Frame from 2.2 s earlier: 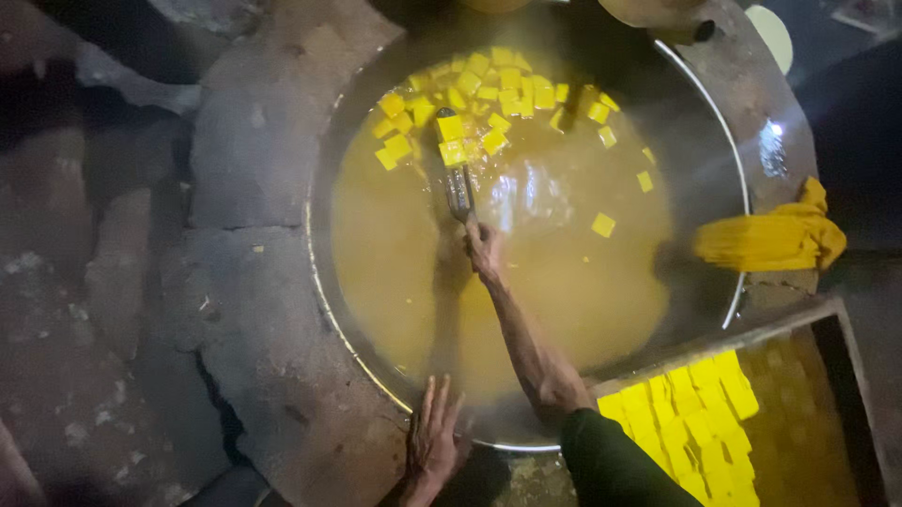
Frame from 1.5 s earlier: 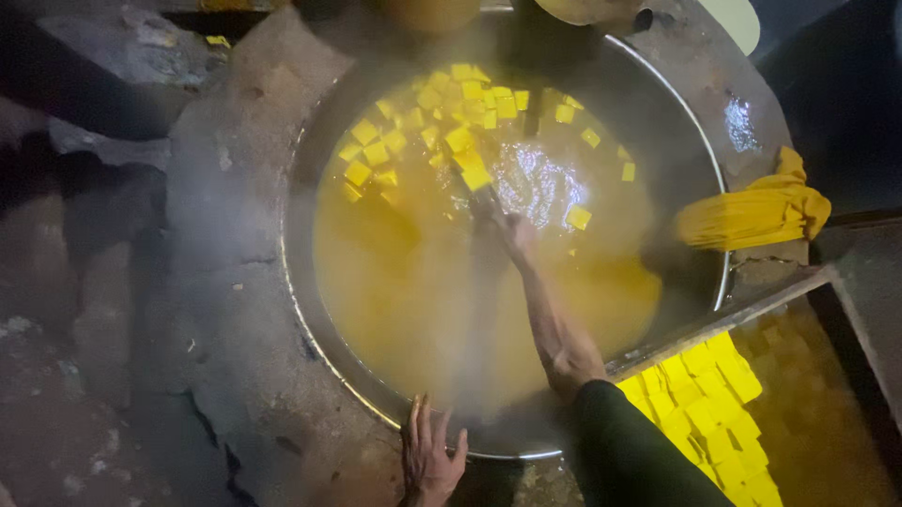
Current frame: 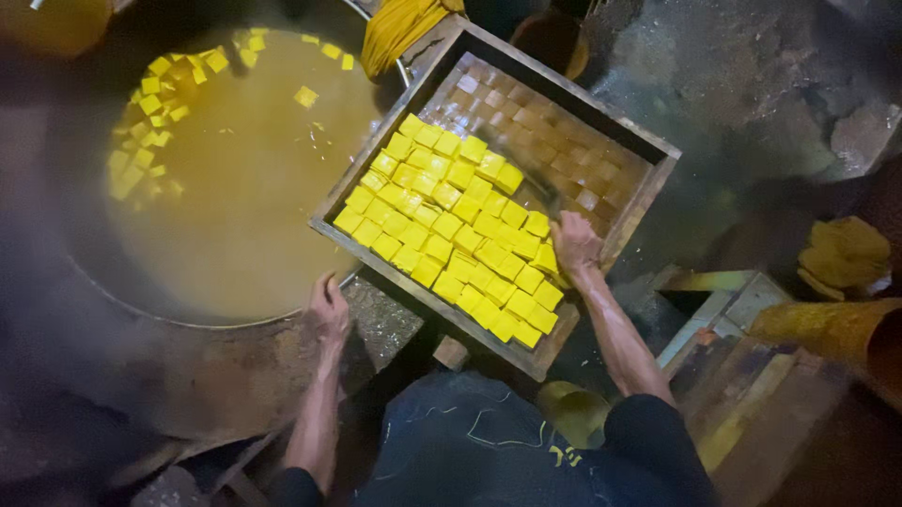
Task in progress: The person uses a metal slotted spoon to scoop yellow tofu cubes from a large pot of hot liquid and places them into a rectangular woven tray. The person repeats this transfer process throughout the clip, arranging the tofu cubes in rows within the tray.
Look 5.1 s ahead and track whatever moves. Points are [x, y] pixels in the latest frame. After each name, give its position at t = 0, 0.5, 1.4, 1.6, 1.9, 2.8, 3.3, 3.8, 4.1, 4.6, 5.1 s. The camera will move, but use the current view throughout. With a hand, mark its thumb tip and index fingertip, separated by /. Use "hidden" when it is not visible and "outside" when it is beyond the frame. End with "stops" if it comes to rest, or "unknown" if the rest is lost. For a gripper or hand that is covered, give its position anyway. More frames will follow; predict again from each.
metal slotted spoon: [536, 187] [584, 196] [236, 137] [298, 121] [348, 122] [337, 94] [289, 63] [275, 63] [432, 130] [596, 227] [590, 210]
pair of yellow tofu cubes: hidden hidden hidden hidden hidden [312, 68] [261, 35] [236, 9] [392, 83] [558, 190] [539, 199]
left hand: [333, 278]/[330, 269] [433, 223]/[425, 226] [287, 287]/[246, 275] [295, 298]/[257, 289] [304, 307]/[269, 300] [299, 315]/[263, 308] [294, 315]/[269, 307] [261, 309]/[259, 302] [252, 307]/[228, 288] [335, 276]/[326, 257] [450, 229]/[446, 212]
right hand: [549, 223]/[560, 215] [602, 256]/[612, 246] [286, 162]/[304, 179] [314, 132]/[336, 148] [345, 129]/[357, 142] [338, 104]/[358, 114] [292, 80]/[306, 93] [308, 97]/[314, 109] [462, 165]/[465, 167] [624, 260]/[633, 259] [615, 260]/[631, 256]

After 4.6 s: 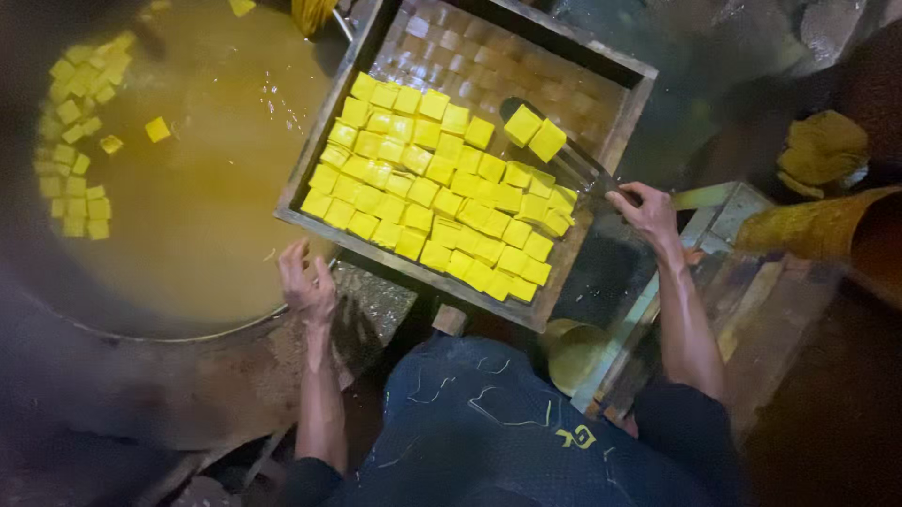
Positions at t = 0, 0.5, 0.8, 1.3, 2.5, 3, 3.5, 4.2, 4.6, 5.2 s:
metal slotted spoon: [578, 165] [570, 148] [573, 154] [614, 184] [149, 173] [128, 181] [429, 143] [630, 193] [637, 158] [610, 181]
pair of yellow tofu cubes: [536, 132] [516, 145] [524, 145] [509, 142] [509, 142] [509, 142] [509, 142] [509, 142] [509, 142] hidden
pair of yellow tofu cubes: hidden hidden hidden hidden [104, 192] [70, 169] [382, 109] [584, 162] [557, 158] [557, 158]
left hand: [318, 260]/[304, 242] [428, 191]/[422, 174] [509, 133]/[518, 108] [428, 192]/[430, 157] [300, 306]/[270, 286] [291, 292]/[252, 289] [259, 287]/[238, 285] [396, 218]/[391, 208] [537, 170]/[540, 145] [488, 191]/[485, 171]
right hand: [610, 195]/[618, 192] [601, 196]/[616, 190] [607, 204]/[623, 196] [620, 247]/[623, 248] [156, 182]/[183, 175] [167, 183]/[192, 189] [469, 173]/[476, 173] [656, 228]/[673, 225] [662, 223]/[677, 221] [602, 213]/[600, 226]

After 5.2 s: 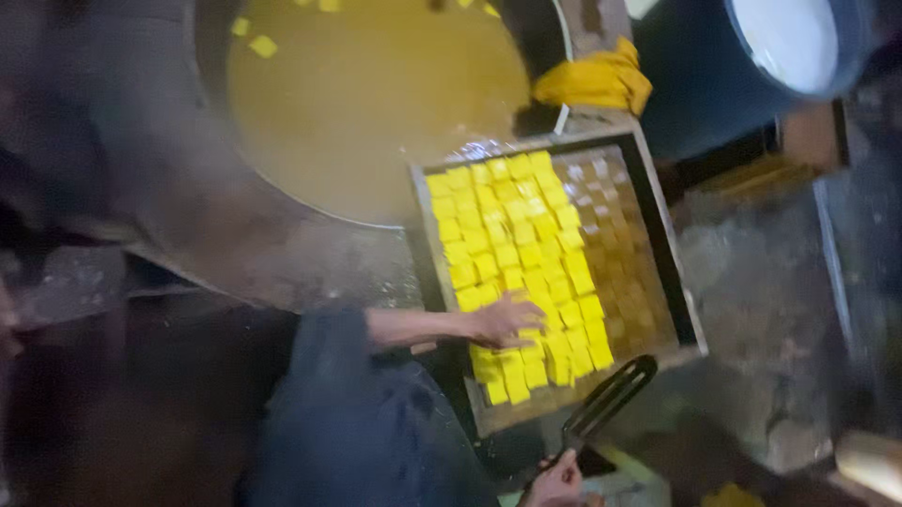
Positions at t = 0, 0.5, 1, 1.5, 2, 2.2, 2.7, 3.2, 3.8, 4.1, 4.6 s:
metal slotted spoon: [603, 406] [423, 121] [419, 66] [447, 56] [432, 16] [427, 6] [509, 137] [591, 251] [593, 231] [596, 237] [490, 64]
pair of yellow tofu cubes: hidden hidden hidden hidden outside outside [520, 74] [600, 200] [561, 181] stops
left hand: [529, 325]/[539, 310] [312, 177]/[291, 147] [314, 210]/[285, 170] [308, 226]/[284, 188] [308, 215]/[285, 184] [310, 205]/[287, 174] [293, 191]/[262, 163] [454, 300]/[460, 265] [473, 302]/[475, 264] [448, 285]/[449, 254] [342, 229]/[322, 201]
right hand: [577, 420]/[566, 426] [440, 162]/[440, 185] [422, 90]/[425, 110] [450, 62]/[449, 87] [433, 27]/[434, 51] [428, 29]/[426, 51] [503, 181]/[501, 192] [588, 291]/[589, 300] [581, 269]/[596, 275] [589, 282]/[600, 284] [495, 114]/[488, 129]

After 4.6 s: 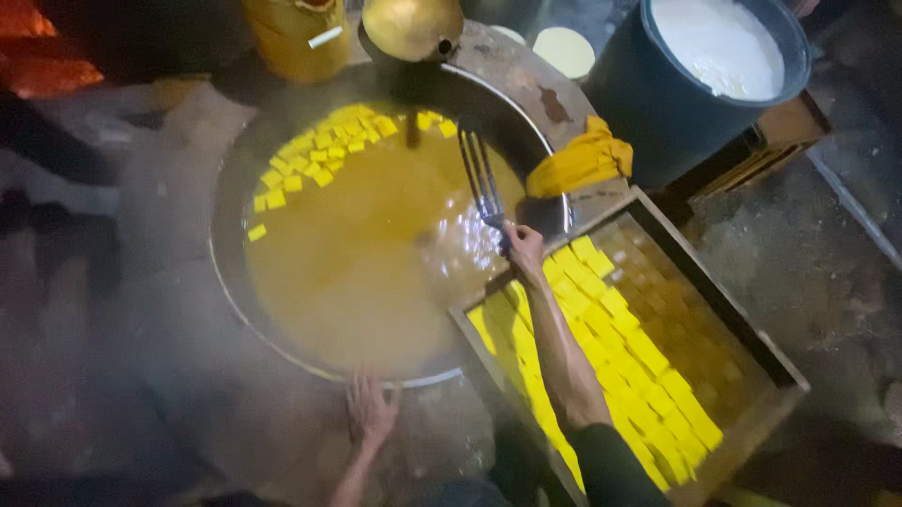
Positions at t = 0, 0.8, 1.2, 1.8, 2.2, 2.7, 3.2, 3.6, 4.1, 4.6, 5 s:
metal slotted spoon: [483, 183] [475, 143] [431, 142] [546, 226] [636, 328] [656, 345] [718, 477] [716, 478] [680, 416] [455, 237] [413, 199]
yellow tofu cube: hidden [450, 129] [410, 109] [534, 166] [632, 281] [613, 275] stops
left hand: [400, 379]/[372, 358] [401, 387]/[373, 363] [393, 380]/[366, 355] [380, 388]/[352, 370] [433, 336]/[422, 316] [608, 297]/[608, 268] [622, 280]/[621, 250] [590, 280]/[596, 248] [418, 314]/[414, 316] [371, 344]/[349, 327] [391, 370]/[360, 350]
right hand: [504, 223]/[501, 236] [479, 156]/[489, 160] [445, 158]/[450, 174] [568, 274]/[564, 283] [653, 374]/[660, 380] [667, 404]/[679, 405] outside outside [686, 484]/[685, 489] [492, 299]/[491, 309] [422, 218]/[426, 229]

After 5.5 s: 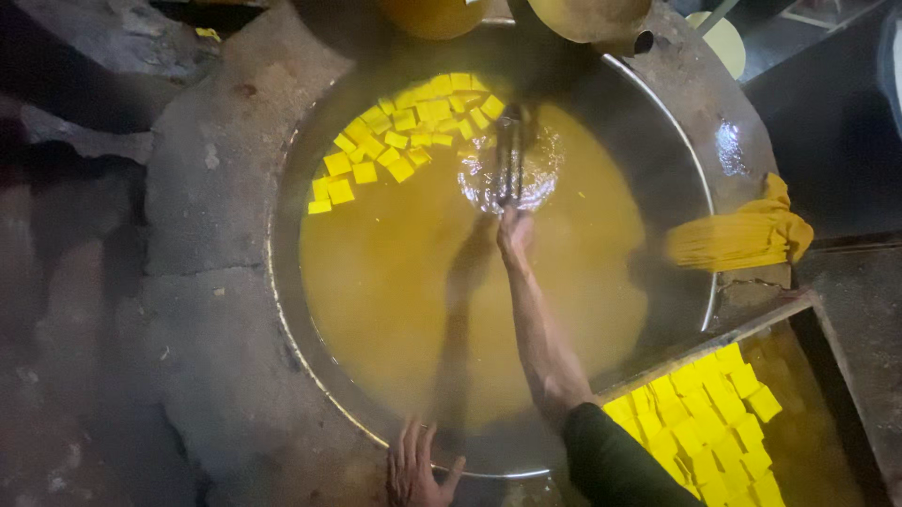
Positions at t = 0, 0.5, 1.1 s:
metal slotted spoon: [509, 166] [479, 145] [424, 124]
right hand: [508, 200]/[501, 202] [489, 175]/[495, 174] [441, 164]/[444, 160]

